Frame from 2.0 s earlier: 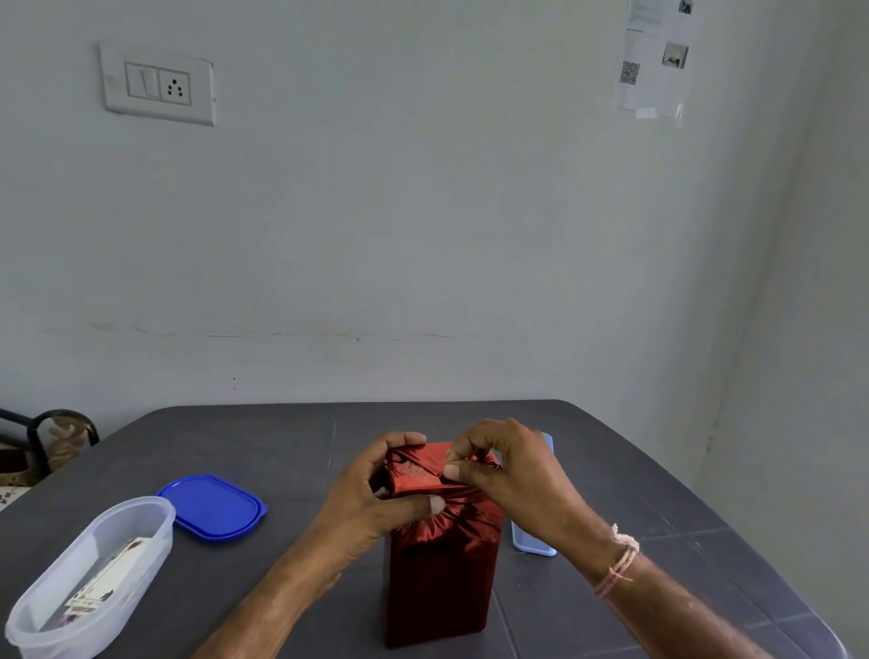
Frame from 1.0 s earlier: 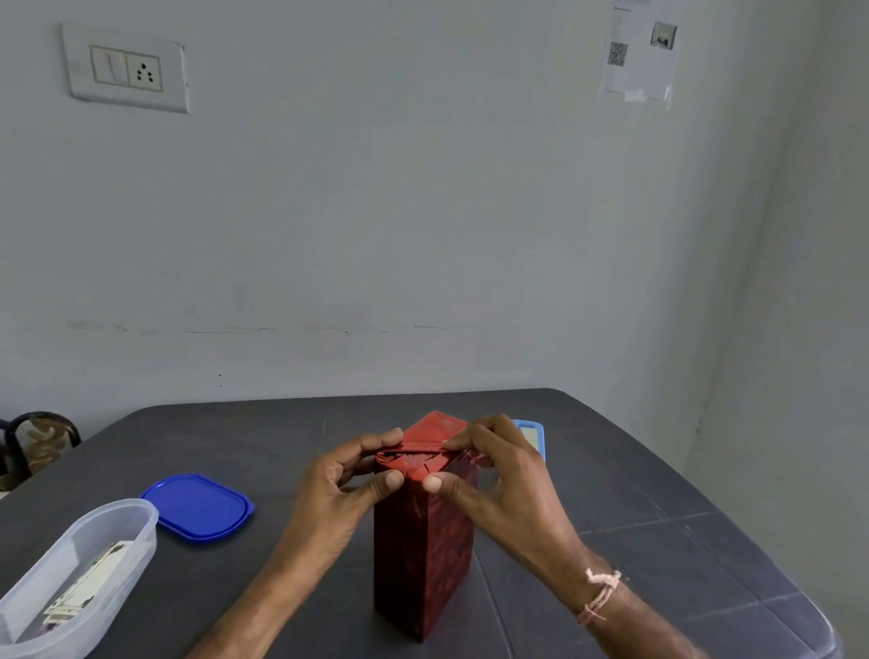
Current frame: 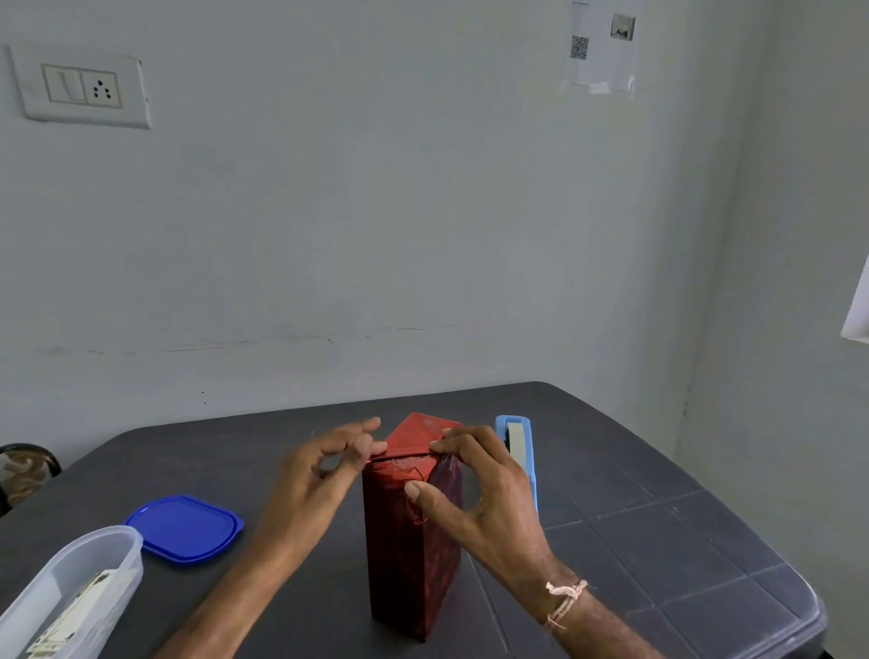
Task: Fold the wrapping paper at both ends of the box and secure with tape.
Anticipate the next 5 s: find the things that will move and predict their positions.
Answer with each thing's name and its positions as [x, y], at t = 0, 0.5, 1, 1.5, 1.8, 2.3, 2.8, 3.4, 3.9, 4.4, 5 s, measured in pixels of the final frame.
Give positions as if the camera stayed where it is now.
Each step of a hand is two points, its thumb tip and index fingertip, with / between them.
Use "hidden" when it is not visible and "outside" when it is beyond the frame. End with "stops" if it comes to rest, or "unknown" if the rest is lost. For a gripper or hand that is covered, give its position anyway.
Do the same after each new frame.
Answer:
piece of clear tape: hidden hidden hidden hidden hidden hidden hidden hidden [518, 487] [520, 486] [489, 429]
left hand: [374, 445]/[389, 445] [429, 446]/[432, 426] [425, 443]/[428, 422] [425, 434]/[419, 424] [429, 439]/[423, 426] stops
right hand: [410, 481]/[432, 446] [431, 468]/[435, 434] [430, 429]/[441, 436] [438, 431]/[437, 431] [449, 431]/[446, 428] [527, 463]/[532, 481] [518, 469]/[527, 471] [522, 480]/[529, 489] [522, 497]/[518, 504] [524, 489]/[521, 503] [495, 428]/[485, 441]

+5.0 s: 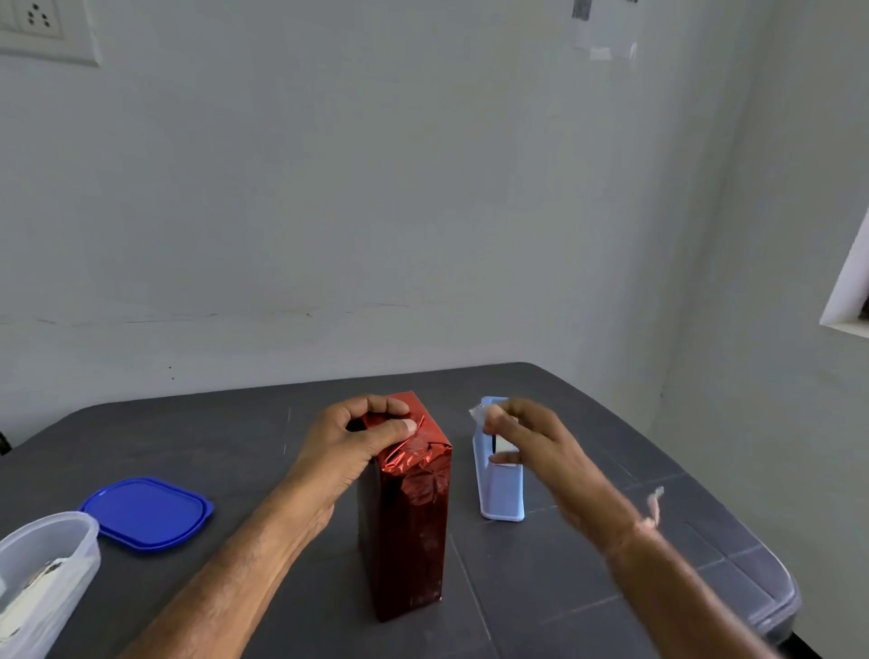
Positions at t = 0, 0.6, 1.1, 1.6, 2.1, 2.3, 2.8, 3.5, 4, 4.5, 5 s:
red foil-wrapped box: [405, 507] [403, 509] [403, 506] [407, 504] [403, 497] [403, 496] [405, 497] [405, 507] [413, 509] [402, 562] [399, 548]
piece of clear tape: [479, 413] [411, 397] hidden hidden hidden hidden hidden hidden hidden hidden hidden
left hand: [415, 425]/[409, 412] [417, 424]/[412, 406] [418, 428]/[414, 406] [419, 431]/[415, 415] [415, 432]/[412, 407] [414, 433]/[409, 405] [415, 436]/[409, 408] [412, 412]/[394, 387] [400, 428]/[366, 388] [368, 541]/[370, 517] [366, 527]/[363, 505]
right hand: [486, 412]/[475, 426] [404, 380]/[428, 398] [404, 403]/[422, 405] [434, 401]/[464, 388] [407, 408]/[426, 434] [410, 403]/[408, 441] [422, 437]/[411, 446] [410, 397]/[424, 416] [434, 453]/[469, 404] [429, 515]/[413, 494] [426, 498]/[417, 487]

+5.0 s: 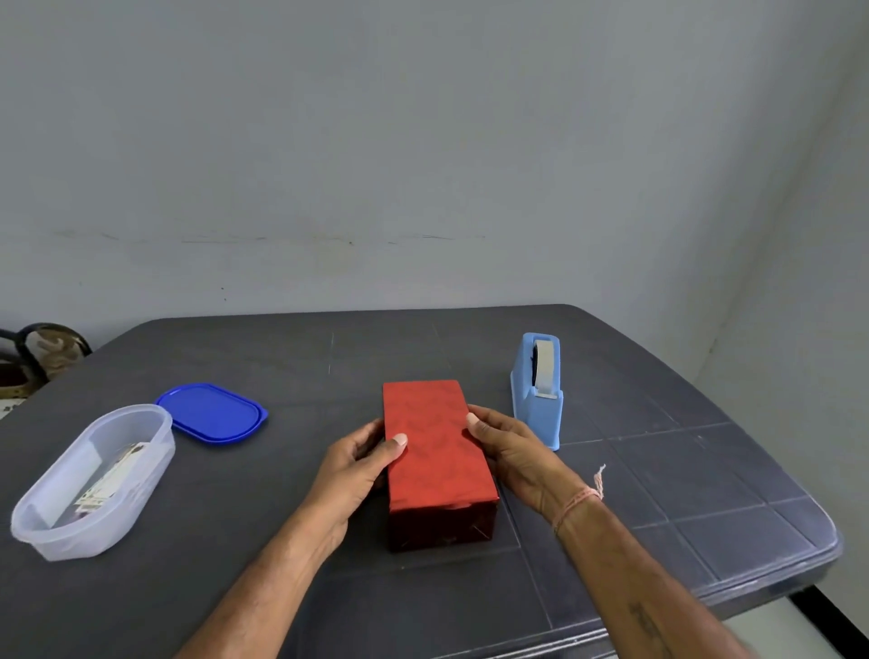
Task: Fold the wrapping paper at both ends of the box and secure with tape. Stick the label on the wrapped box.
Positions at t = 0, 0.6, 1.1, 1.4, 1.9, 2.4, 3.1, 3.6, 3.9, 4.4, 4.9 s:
white printed gift label: hidden hidden hidden hidden [136, 493] [132, 472] [122, 457] [189, 437] [297, 493] [341, 508] [340, 522]
left hand: [408, 439]/[405, 421] [395, 447]/[387, 430] [58, 461]/[32, 466] [69, 504]/[61, 520] [71, 503]/[65, 515] [71, 501]/[67, 515] [79, 493]/[76, 514] [134, 436]/[146, 445] [260, 464]/[267, 475] [312, 483]/[319, 486] [301, 505]/[316, 499]
right hand: [465, 421]/[455, 411] [460, 413]/[470, 410] [162, 439]/[170, 429] [133, 466]/[123, 445] [141, 493]/[135, 468] [138, 453]/[135, 446] [146, 432]/[132, 436] [207, 435]/[203, 438] [282, 468]/[279, 472] [325, 477]/[321, 480] [325, 490]/[320, 495]

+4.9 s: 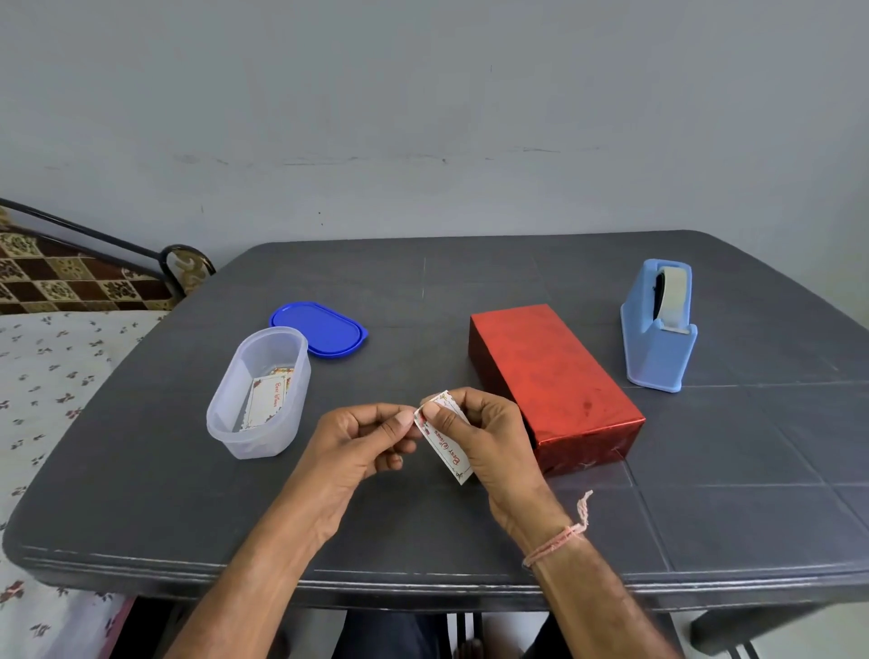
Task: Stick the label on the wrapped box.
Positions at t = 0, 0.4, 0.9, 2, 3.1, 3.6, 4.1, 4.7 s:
white printed gift label: [445, 439] [449, 442] [444, 451] [447, 460] [447, 464] [445, 468] [450, 470] [454, 468]
left hand: [408, 419]/[421, 415] [417, 423]/[422, 422] [408, 433]/[417, 437] [410, 438]/[421, 440] [403, 447]/[413, 452] [403, 461]/[417, 466] [403, 464]/[420, 467] [407, 458]/[420, 459]
right hand: [430, 407]/[425, 411] [429, 414]/[427, 417] [424, 417]/[422, 432] [425, 426]/[422, 431] [425, 433]/[422, 439] [421, 441]/[417, 443] [425, 444]/[419, 446] [428, 438]/[420, 440]

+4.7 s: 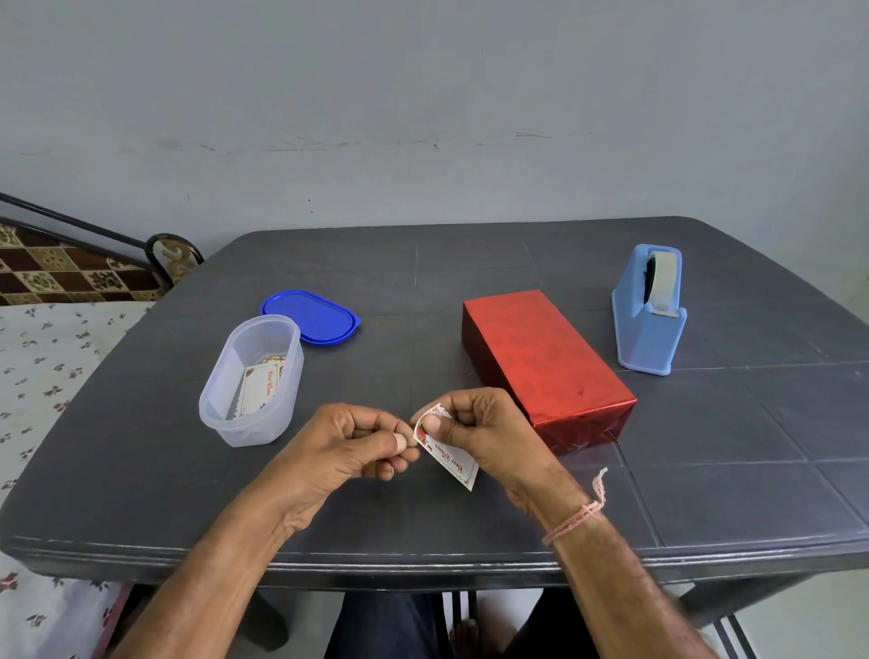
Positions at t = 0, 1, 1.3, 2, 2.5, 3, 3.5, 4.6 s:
white printed gift label: [448, 451] [443, 452] [444, 451] [423, 459] [438, 450] [430, 448] [437, 431] [437, 436]
left hand: [401, 443]/[415, 443] [405, 438]/[411, 444] [405, 438]/[413, 447] [412, 411]/[419, 413] [413, 412]/[425, 413] [419, 417]/[421, 419] [412, 404]/[421, 407] [403, 429]/[415, 438]
right hand: [422, 422]/[414, 424] [418, 424]/[412, 422] [418, 422]/[415, 410] [415, 408]/[415, 401] [414, 404]/[420, 390] [417, 396]/[420, 388] [423, 395]/[416, 401] [409, 415]/[413, 413]

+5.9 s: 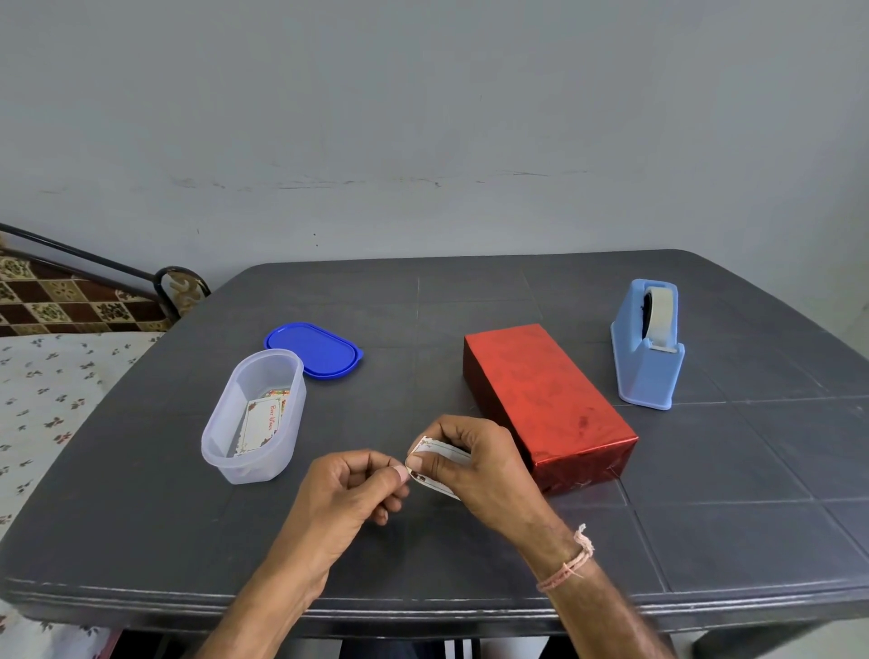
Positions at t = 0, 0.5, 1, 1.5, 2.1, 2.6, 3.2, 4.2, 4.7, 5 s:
red foil-wrapped box: [547, 406] [547, 406] [547, 406] [547, 406] [547, 406] [547, 406] [547, 406] [547, 406] [571, 413] [534, 414]
white printed gift label: [439, 466] [436, 467] [420, 446] [411, 456] [474, 356] [470, 371] [464, 343] [517, 359] [545, 367] [525, 369]
yellow label backing paper: hidden hidden hidden [401, 445] [417, 429] [415, 452] stops
left hand: [404, 469]/[413, 481] [400, 477]/[412, 490] [389, 459]/[406, 469] [399, 448]/[412, 457] [385, 432]/[377, 435] [390, 401]/[394, 390] [451, 342]/[456, 340] [503, 372]/[511, 356] [522, 375]/[519, 363] [504, 366]/[506, 371]
right hand: [409, 457]/[417, 461] [407, 464]/[415, 466] [404, 457]/[415, 447] [415, 440]/[412, 447] [509, 341]/[501, 345] [504, 354]/[503, 357] [513, 333]/[514, 322] [553, 315]/[541, 341] [567, 350]/[564, 338] [553, 365]/[552, 360]

